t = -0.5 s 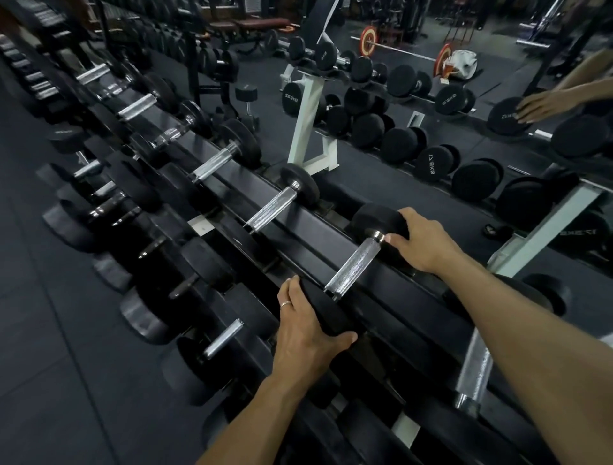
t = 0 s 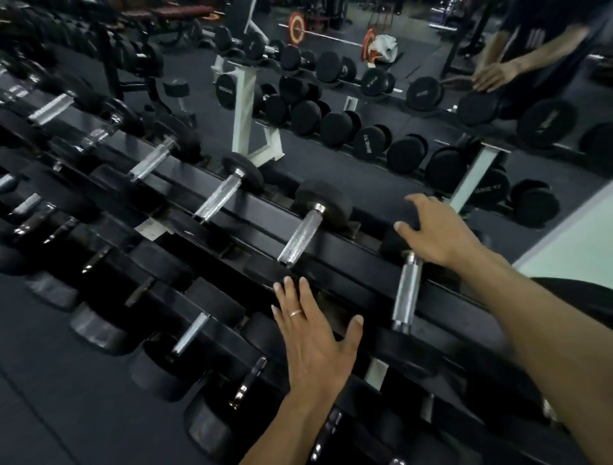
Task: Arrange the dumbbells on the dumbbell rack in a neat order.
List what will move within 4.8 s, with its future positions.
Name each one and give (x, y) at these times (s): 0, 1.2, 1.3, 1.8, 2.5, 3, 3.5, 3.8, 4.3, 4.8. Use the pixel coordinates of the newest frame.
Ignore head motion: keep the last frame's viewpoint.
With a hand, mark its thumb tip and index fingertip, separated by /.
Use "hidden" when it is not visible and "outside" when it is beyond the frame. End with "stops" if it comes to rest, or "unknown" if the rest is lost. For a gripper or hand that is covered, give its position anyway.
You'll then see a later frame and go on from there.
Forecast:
large black dumbbell with chrome handle: hidden (564, 381) (564, 381) (564, 381) (576, 376) (581, 378) (581, 376) (588, 379) (594, 384) (594, 384)
left hand: (361, 311)/(299, 274) (447, 371)/(368, 309) (448, 369)/(367, 310) (454, 372)/(366, 312) outside/(513, 388) outside/(569, 417) outside/(548, 402) outside/(551, 408) outside outside
right hand: (395, 223)/(408, 196) (447, 263)/(448, 244) (446, 262)/(448, 243) (455, 267)/(459, 230) outside outside outside outside outside outside

